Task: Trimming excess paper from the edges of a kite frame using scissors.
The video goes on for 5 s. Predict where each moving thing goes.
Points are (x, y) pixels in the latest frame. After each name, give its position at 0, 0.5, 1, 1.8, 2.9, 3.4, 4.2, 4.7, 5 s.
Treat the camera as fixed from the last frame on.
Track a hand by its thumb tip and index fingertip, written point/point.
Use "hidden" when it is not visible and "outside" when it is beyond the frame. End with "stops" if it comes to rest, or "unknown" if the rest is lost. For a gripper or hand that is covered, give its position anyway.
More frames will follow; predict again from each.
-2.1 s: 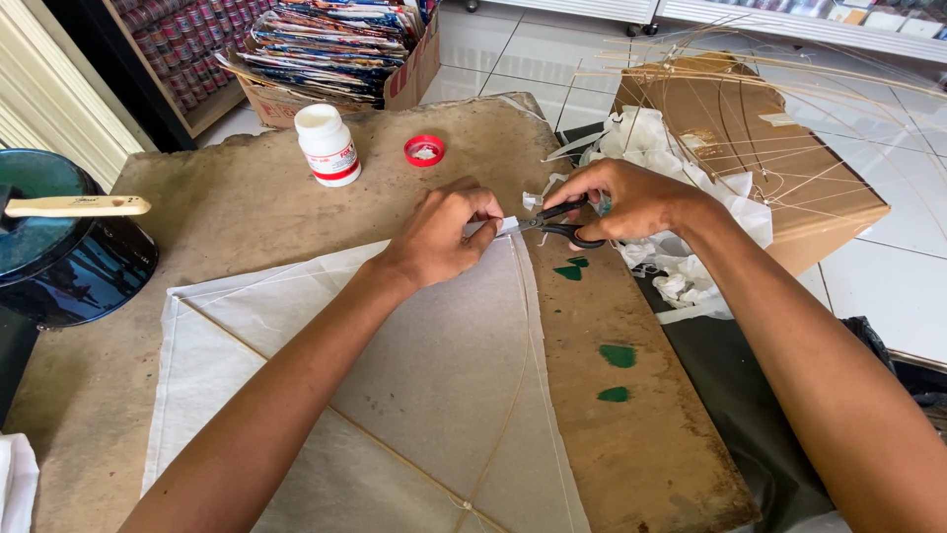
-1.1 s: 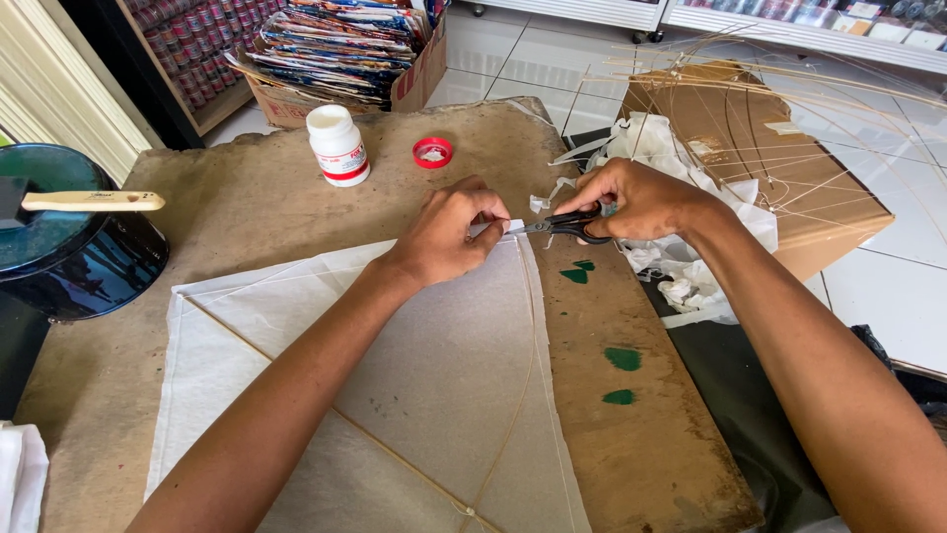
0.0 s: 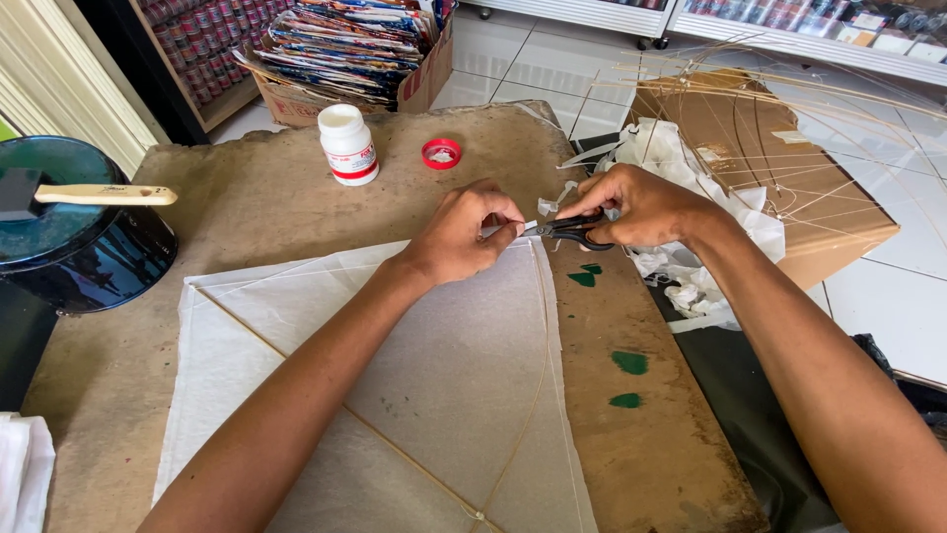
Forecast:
black-handled scissors: (565, 228) (564, 229) (561, 232) (557, 232) (551, 237) stops
left hand: (516, 229)/(520, 226) (519, 229)/(524, 227) (521, 229)/(528, 226) (476, 235)/(482, 232) (464, 246)/(469, 240) (465, 246)/(470, 239) (466, 245)/(471, 238) (449, 247)/(454, 241) (451, 247)/(458, 239)
right hand: (582, 246)/(552, 221) (579, 247)/(546, 222) (572, 249)/(542, 225) (573, 252)/(542, 224) (568, 255)/(538, 221) (570, 251)/(536, 222) stops

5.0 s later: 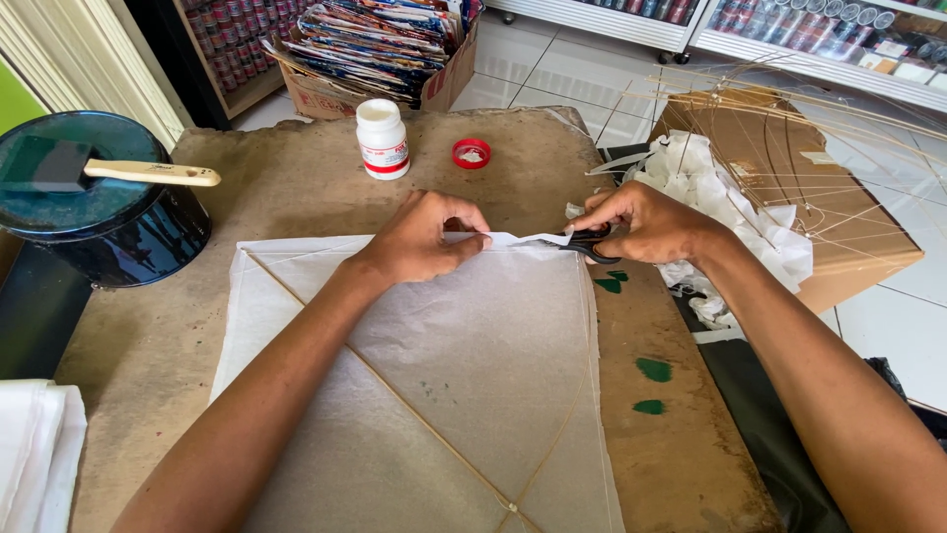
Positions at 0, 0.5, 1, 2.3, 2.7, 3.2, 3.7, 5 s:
black-handled scissors: (576, 244) (569, 249) (562, 249) (555, 248) (552, 246) (554, 246) (547, 250) (534, 249)
left hand: (483, 243)/(490, 237) (483, 241)/(492, 236) (483, 243)/(492, 238) (467, 249)/(475, 244) (455, 244)/(462, 243) (462, 243)/(469, 240) (459, 245)/(466, 242) (453, 238)/(461, 241)
right hand: (595, 253)/(562, 228) (584, 274)/(557, 234) (576, 269)/(560, 245) (578, 263)/(552, 236) (572, 268)/(545, 237) (566, 267)/(538, 237) (557, 273)/(532, 249) (542, 277)/(530, 265)

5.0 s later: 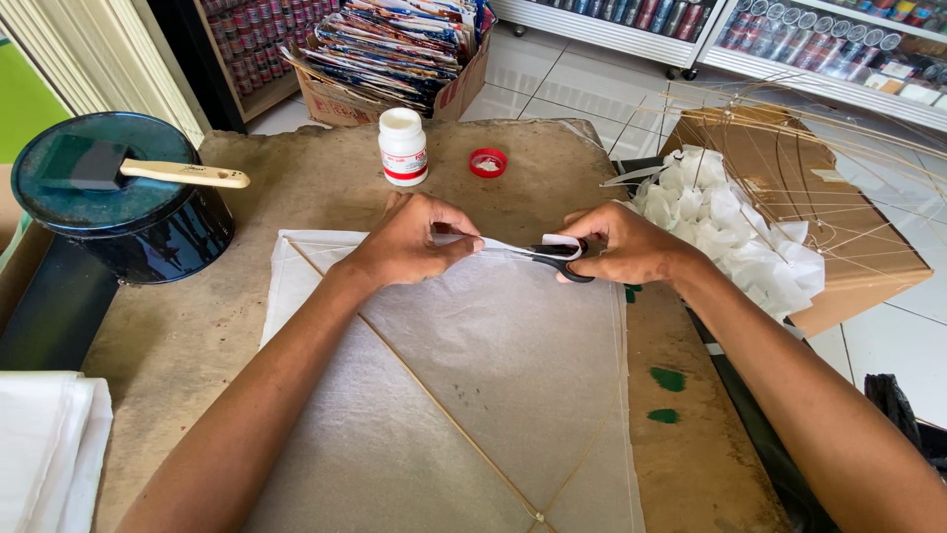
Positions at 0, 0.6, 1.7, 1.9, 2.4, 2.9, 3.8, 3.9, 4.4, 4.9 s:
black-handled scissors: (552, 258) (549, 259) (538, 262) (539, 261) (538, 262) (530, 258) stops
white paper kite with bamboo frame: (447, 388) (448, 388) (451, 393) (450, 393) (455, 391) (455, 390) (460, 395) (460, 395) (464, 396) (472, 392)
left hand: (473, 244)/(480, 247) (438, 254)/(449, 248) (450, 257)/(456, 252) (448, 256)/(454, 251) (453, 259)/(459, 252) (434, 252)/(441, 243) (434, 257)/(443, 250) (433, 256)/(442, 250) (440, 260)/(448, 251) (422, 249)/(427, 242)
right hand: (559, 285)/(547, 273) (555, 284)/(537, 262) (547, 292)/(529, 272) (547, 288)/(530, 271) (541, 290)/(526, 274) (544, 286)/(527, 268) (534, 289)/(515, 268) (534, 289)/(515, 269) (531, 288)/(517, 273) (535, 287)/(530, 277)

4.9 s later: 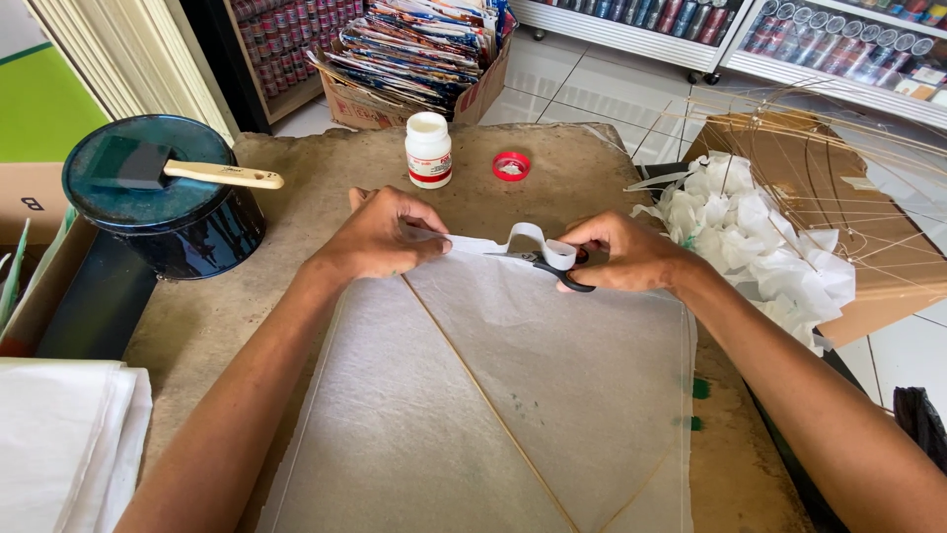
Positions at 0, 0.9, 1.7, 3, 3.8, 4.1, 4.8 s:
white paper kite with bamboo frame: (494, 392) (499, 394) (504, 398) (512, 398) (515, 398) stops
left hand: (447, 250)/(452, 244) (453, 253)/(458, 245) (458, 256)/(465, 248) (427, 244)/(439, 228) (431, 246)/(441, 230) (437, 246)/(447, 231) (444, 250)/(452, 235)

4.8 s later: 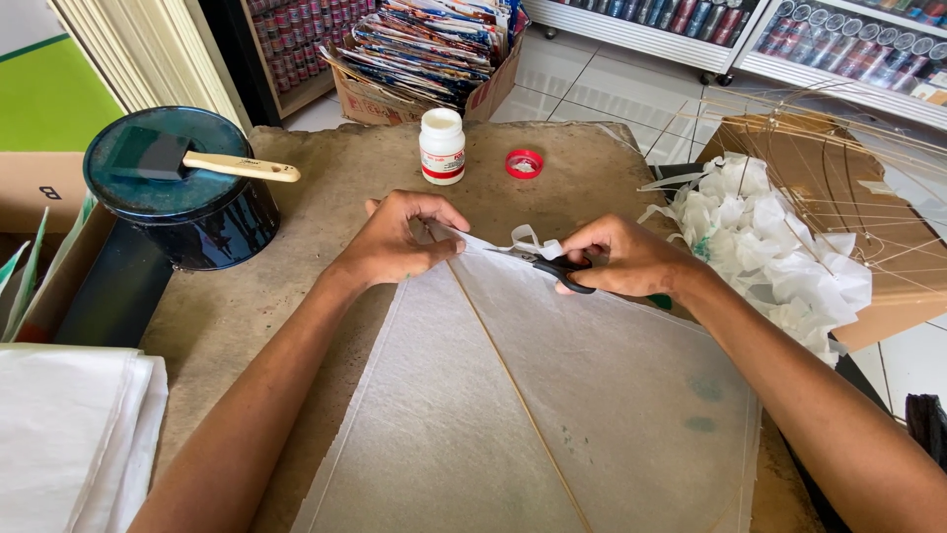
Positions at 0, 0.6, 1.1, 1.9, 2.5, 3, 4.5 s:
black-handled scissors: (550, 265) (548, 267) (534, 264) (522, 245) (519, 243) (513, 242) (534, 252)
white paper kite with bamboo frame: (533, 398) (534, 401) (530, 399) (516, 384) stops
left hand: (458, 247)/(466, 232) (463, 250)/(471, 233) (459, 250)/(468, 229) (423, 223)/(435, 201) (420, 210)/(428, 194) (422, 205)/(425, 189) (416, 206)/(418, 188)
right hand: (560, 289)/(557, 279) (558, 295)/(550, 281) (549, 295)/(537, 278) (535, 273)/(516, 249) (522, 263)/(516, 257) (513, 265)/(498, 254) (538, 277)/(518, 256)

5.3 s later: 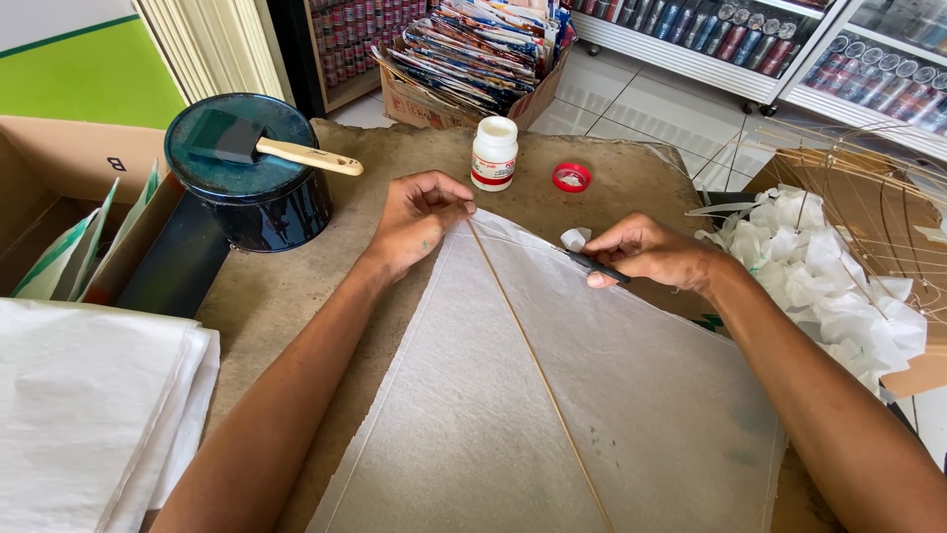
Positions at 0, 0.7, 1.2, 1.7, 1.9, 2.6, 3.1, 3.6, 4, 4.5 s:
black-handled scissors: (584, 262) (576, 255) (572, 256) (569, 255) (562, 254) (553, 252) (561, 248) (553, 244) (549, 244) (544, 241)
right hand: (584, 286)/(570, 273) (582, 279)/(561, 265) (572, 280)/(558, 268) (565, 277)/(555, 267) (560, 276)/(548, 266) (553, 277)/(545, 266) (558, 273)/(546, 260) (550, 269)/(539, 256) (546, 272)/(536, 257) (541, 265)/(526, 247)

